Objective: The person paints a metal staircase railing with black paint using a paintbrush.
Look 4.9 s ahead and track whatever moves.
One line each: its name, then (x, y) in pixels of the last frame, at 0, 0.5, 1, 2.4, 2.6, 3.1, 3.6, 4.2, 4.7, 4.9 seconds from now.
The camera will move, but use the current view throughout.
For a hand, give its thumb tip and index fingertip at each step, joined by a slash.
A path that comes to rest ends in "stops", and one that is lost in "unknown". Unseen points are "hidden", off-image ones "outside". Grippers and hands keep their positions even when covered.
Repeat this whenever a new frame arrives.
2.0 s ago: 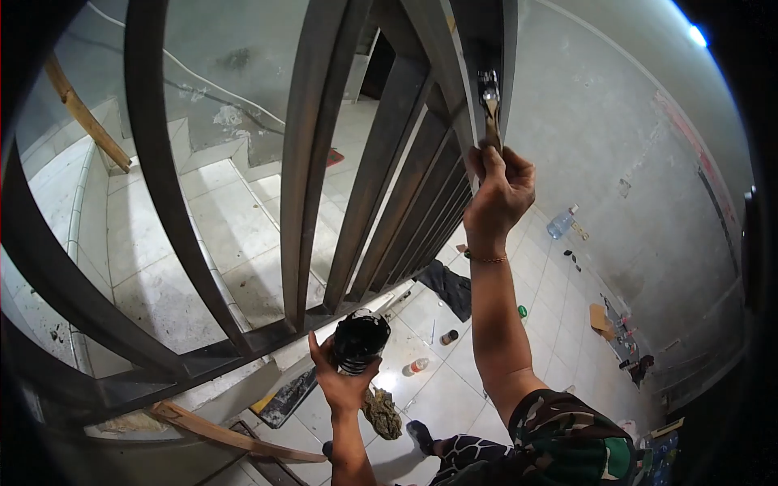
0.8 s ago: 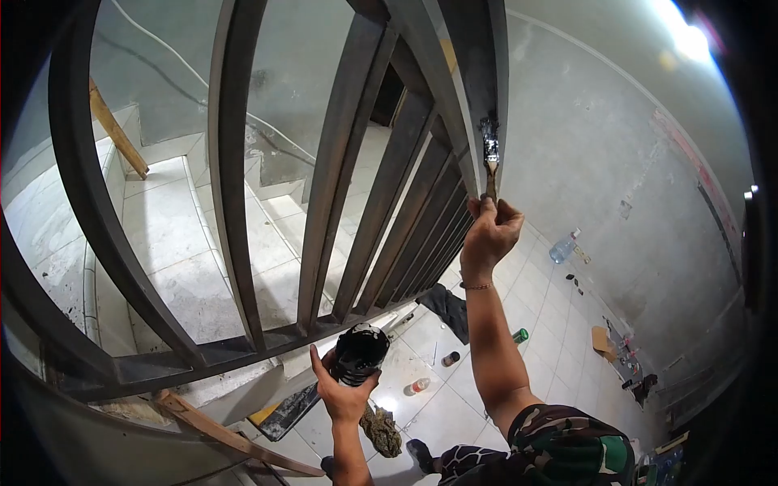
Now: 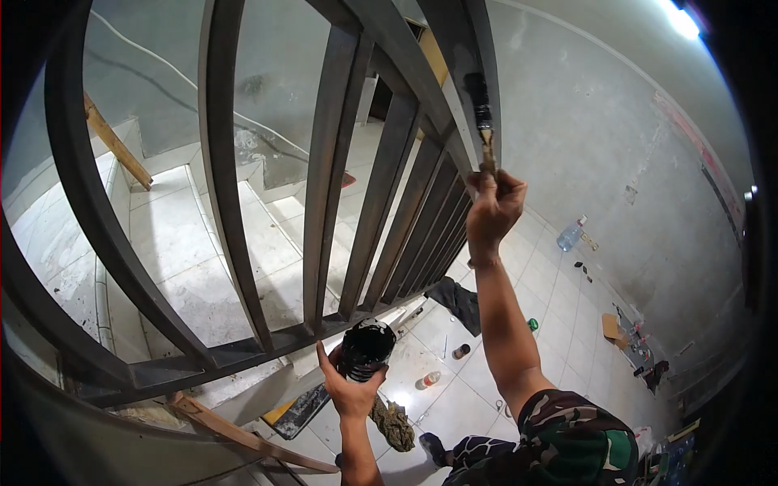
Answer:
wooden-handled paintbrush: (485, 130) (505, 157) (511, 167) (484, 163) (483, 147) (476, 102) (458, 47) (535, 58) (452, 100) (460, 97)
cup of black paint: (365, 349) (377, 347) (387, 344) (382, 347) (383, 346) (378, 353) (365, 358) (404, 356) (431, 358) (430, 363)
left hand: (383, 367)/(317, 340) (394, 367)/(333, 341) (403, 362)/(344, 336) (397, 364)/(338, 336) (400, 365)/(339, 338) (395, 372)/(330, 343) (385, 378)/(315, 353) (412, 377)/(360, 343) (442, 375)/(398, 346) (441, 379)/(397, 352)
right hand: (490, 177)/(497, 177) (506, 196)/(511, 195) (511, 200)/(516, 201) (485, 184)/(489, 189) (486, 179)/(491, 182) (477, 146)/(486, 148) (463, 107)/(478, 110) (598, 87)/(600, 65) (462, 89)/(467, 74) (470, 86)/(473, 79)

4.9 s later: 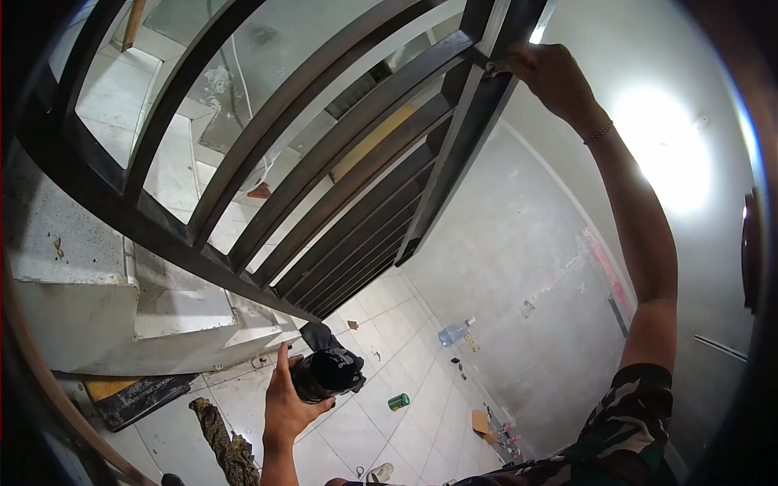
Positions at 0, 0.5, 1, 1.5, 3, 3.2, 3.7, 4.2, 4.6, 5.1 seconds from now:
wooden-handled paintbrush: (498, 67) (487, 79) (485, 90) (481, 124) (458, 159) (456, 158) (460, 160) (464, 157) (499, 113) (552, 47)
cup of black paint: (325, 374) (322, 364) (325, 364) (328, 363) (335, 365) (336, 364) (333, 361) (338, 358) (336, 356) (343, 356)
left hand: (334, 402)/(285, 344) (329, 392)/(282, 333) (332, 392)/(288, 334) (335, 389)/(289, 333) (338, 390)/(299, 336) (339, 389)/(302, 336) (336, 385)/(298, 332) (342, 382)/(304, 327) (340, 382)/(300, 327) (348, 383)/(306, 324)
right hand: (513, 61)/(515, 59) (494, 79)/(505, 78) (495, 104)/(499, 99) (494, 137)/(494, 127) (467, 176)/(468, 171) (464, 174)/(465, 168) (471, 168)/(474, 165) (479, 158)/(479, 153) (530, 128)/(525, 117) (591, 54)/(587, 35)

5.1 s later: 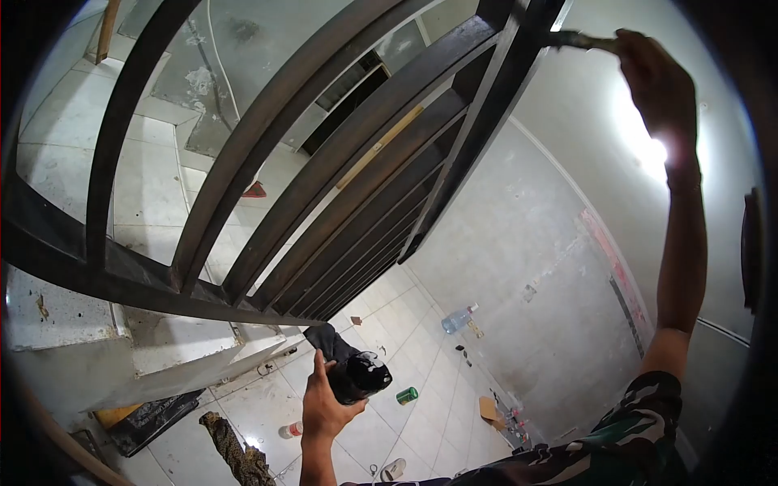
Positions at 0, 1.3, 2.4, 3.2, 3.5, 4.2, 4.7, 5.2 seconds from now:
wooden-handled paintbrush: (583, 41) outside outside (535, 38) (543, 28) (511, 73) (508, 112) (499, 131)
cup of black paint: (357, 378) (359, 393) (374, 404) (371, 402) (369, 404) (365, 402) stops
left hand: (365, 403)/(316, 348) (365, 421)/(322, 359) (377, 428)/(334, 375) (375, 426)/(335, 375) (374, 426)/(331, 375) (372, 426)/(327, 377) stops

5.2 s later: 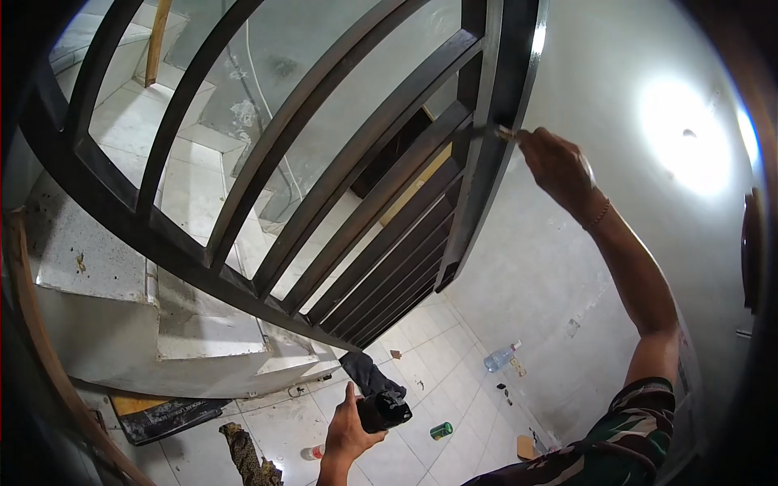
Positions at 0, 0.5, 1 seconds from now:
wooden-handled paintbrush: (502, 132) (496, 132) (508, 164)
right hand: (527, 142)/(523, 134) (523, 130)/(518, 122) (531, 175)/(529, 173)

